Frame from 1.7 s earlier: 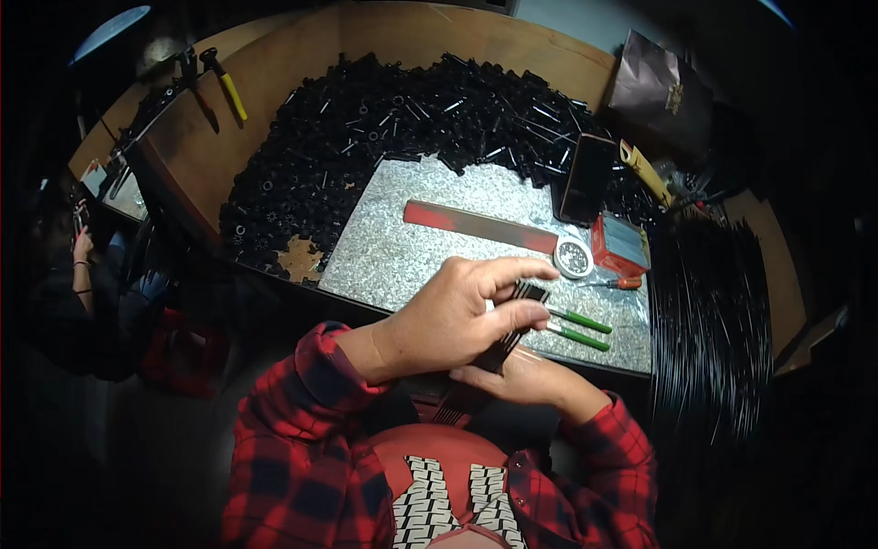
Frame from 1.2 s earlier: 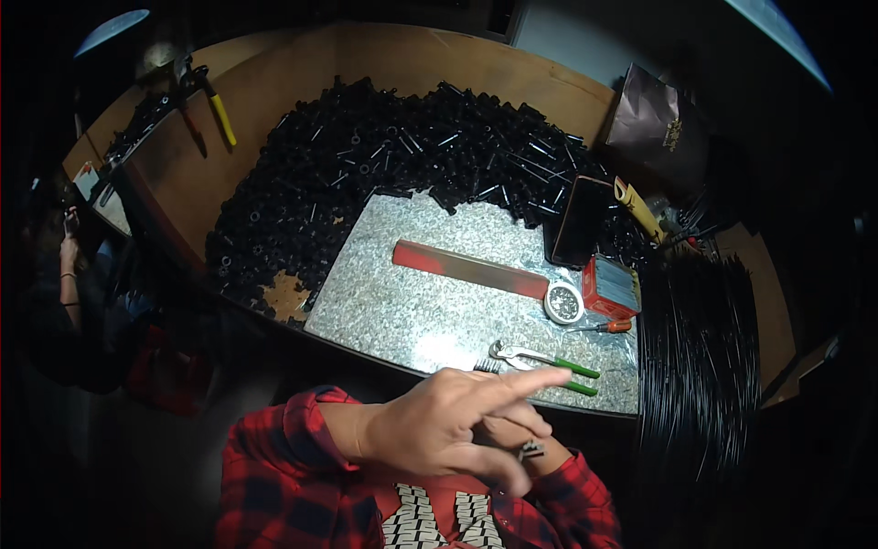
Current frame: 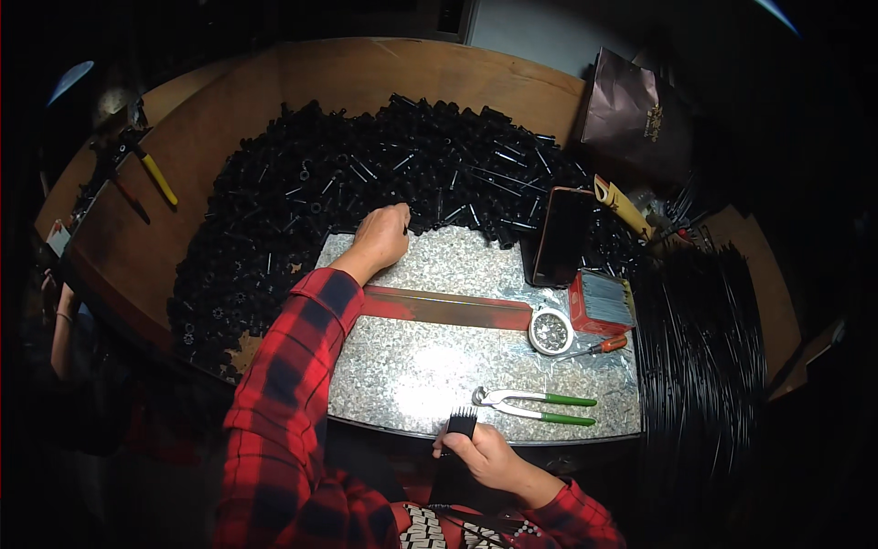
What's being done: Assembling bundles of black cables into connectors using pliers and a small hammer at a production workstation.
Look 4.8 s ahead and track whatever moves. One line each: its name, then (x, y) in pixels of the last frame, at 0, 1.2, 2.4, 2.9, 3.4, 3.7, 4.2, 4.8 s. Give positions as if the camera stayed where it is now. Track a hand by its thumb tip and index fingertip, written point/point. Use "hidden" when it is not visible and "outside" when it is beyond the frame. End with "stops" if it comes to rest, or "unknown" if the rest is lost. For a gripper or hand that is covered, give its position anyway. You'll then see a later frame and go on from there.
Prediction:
long black plastic connector: hidden (355, 218) (346, 233) (344, 245) (329, 298) (352, 346) (376, 374) (368, 383)
black plastic connector with wire: hidden hidden hidden (360, 235) (341, 298) (371, 343) (397, 366) (408, 386)
left hand: (397, 230)/(400, 221) (377, 215)/(377, 215) (373, 233)/(361, 231) (370, 249)/(351, 235) (354, 299)/(353, 289) (382, 347)/(383, 336) (411, 370)/(407, 352) (403, 389)/(407, 362)

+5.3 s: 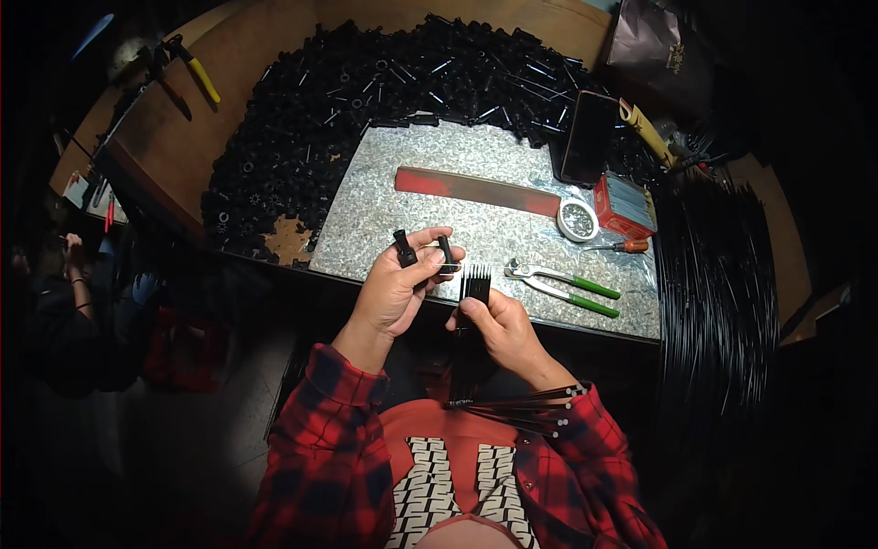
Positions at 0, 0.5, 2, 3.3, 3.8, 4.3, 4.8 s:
bundle of thin black rods: (466, 350) (467, 350) (464, 352) (459, 365) stops
long black plastic connector: (405, 248) (404, 249) (417, 270) (415, 288) (408, 309) (409, 307) (413, 315)
black plastic connector with wire: (447, 254) (446, 255) (451, 261) (452, 273) (448, 284) (450, 285) (456, 289)
left hand: (439, 254)/(445, 230) (437, 258)/(446, 230) (452, 279)/(454, 259) (447, 289)/(446, 286) (435, 294)/(455, 291) (437, 294)/(459, 293) (446, 298)/(467, 295)
right hand: (465, 302)/(456, 312) (461, 302)/(454, 314) (453, 308)/(450, 306) (450, 312)/(463, 330) (450, 319)/(458, 338) stops

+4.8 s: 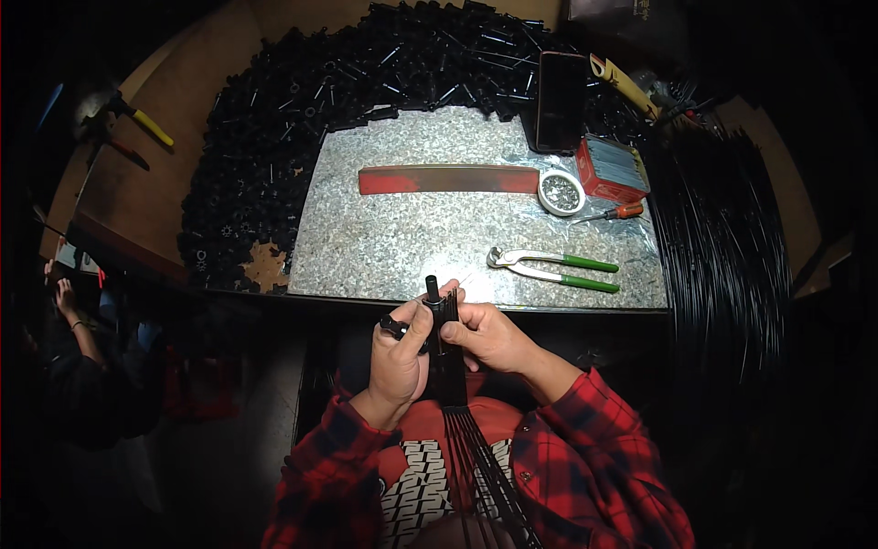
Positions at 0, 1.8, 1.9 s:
bundle of thin black rods: (451, 373) (457, 350) (458, 349)
long black plastic connector: (392, 327) (410, 284) (411, 284)
black plastic connector with wire: (434, 292) (450, 259) (451, 259)
left hand: (422, 305)/(447, 296) (436, 272)/(445, 279) (437, 272)/(446, 279)
right hand: (439, 326)/(444, 343) (489, 325)/(474, 306) (481, 320)/(469, 305)

